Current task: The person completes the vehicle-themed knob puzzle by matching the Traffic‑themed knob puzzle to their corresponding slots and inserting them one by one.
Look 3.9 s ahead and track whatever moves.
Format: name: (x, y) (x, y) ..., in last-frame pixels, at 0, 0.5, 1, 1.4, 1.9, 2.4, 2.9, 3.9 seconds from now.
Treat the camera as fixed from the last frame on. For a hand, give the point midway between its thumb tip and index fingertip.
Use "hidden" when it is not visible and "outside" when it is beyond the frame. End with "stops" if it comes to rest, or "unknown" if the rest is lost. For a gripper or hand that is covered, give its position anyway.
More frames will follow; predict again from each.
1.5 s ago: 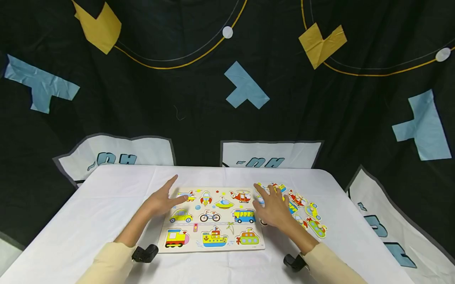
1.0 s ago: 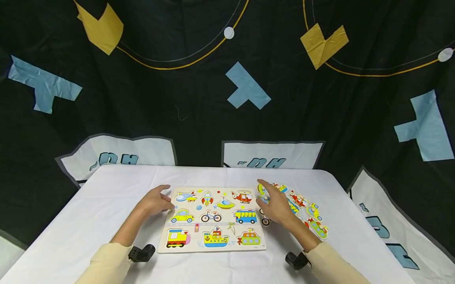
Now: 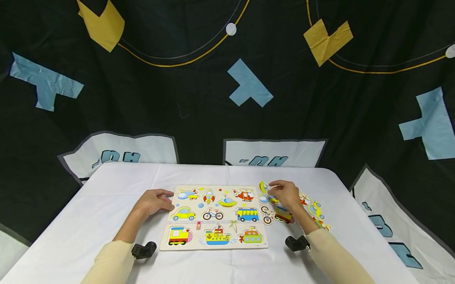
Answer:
blue and white airplane puzzle piece: (266, 199) (266, 199) (266, 199) (266, 199) (266, 199) (265, 197) (253, 195) (219, 192)
right hand: (264, 187) (261, 192) (261, 195) (261, 196) (261, 195) (260, 193) (249, 192) (215, 189)

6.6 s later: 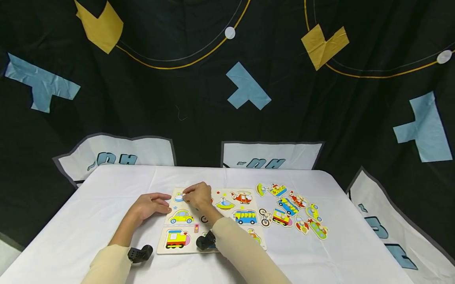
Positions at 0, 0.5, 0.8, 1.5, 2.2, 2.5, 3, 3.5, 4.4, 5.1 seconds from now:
right hand: (179, 194) (185, 189) (191, 185) (216, 181) (258, 179) (274, 182) (288, 199) (294, 216) (294, 222) (295, 221)

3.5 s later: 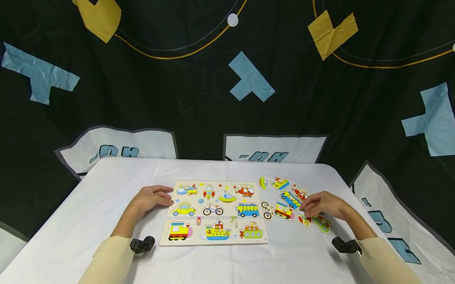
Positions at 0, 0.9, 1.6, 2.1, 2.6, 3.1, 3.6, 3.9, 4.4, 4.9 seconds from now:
red-finned rocket puzzle piece: (304, 220) (304, 220) (305, 219) (304, 210) (290, 199) (275, 193) (259, 190) (249, 188) (233, 190) (215, 193)
right hand: (296, 210) (296, 216) (297, 215) (295, 206) (282, 195) (268, 189) (253, 187) (244, 184) (226, 186) (209, 189)

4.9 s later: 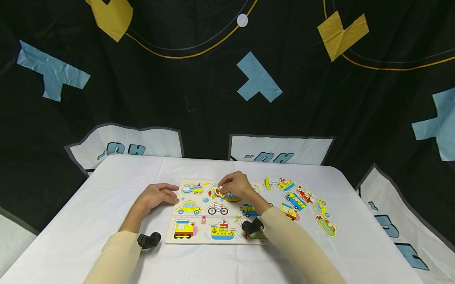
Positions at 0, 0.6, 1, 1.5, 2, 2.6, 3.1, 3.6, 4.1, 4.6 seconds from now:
right hand: (214, 188) (208, 190) (208, 190) (207, 190) (207, 191) (207, 190) (213, 184) (237, 176) (260, 174) (266, 179)

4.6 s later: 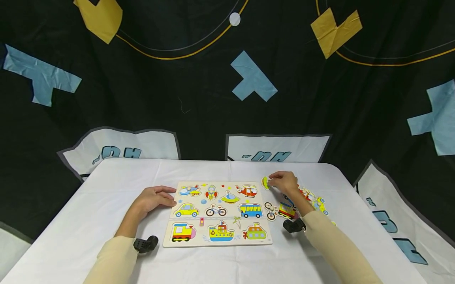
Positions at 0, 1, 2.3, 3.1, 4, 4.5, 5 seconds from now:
yellow-green flying saucer puzzle piece: (266, 183) (266, 183) (251, 188) (237, 197) (234, 198) (229, 198) (229, 198)
right hand: (264, 179) (262, 182) (247, 185) (233, 194) (231, 196) (226, 196) (224, 196)

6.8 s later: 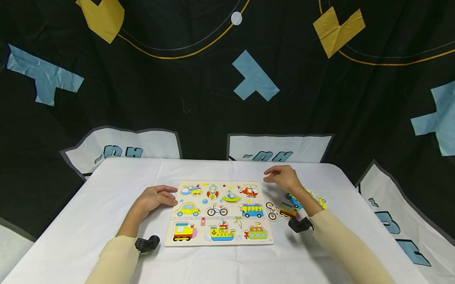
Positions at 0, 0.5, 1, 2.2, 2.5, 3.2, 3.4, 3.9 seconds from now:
red helicopter puzzle piece: (305, 194) (305, 194) (305, 194) (305, 194) (305, 194) (298, 191) (291, 190) (273, 191)
right hand: (259, 176) (283, 178) (298, 184) (298, 191) (298, 191) (292, 186) (284, 186) (267, 188)

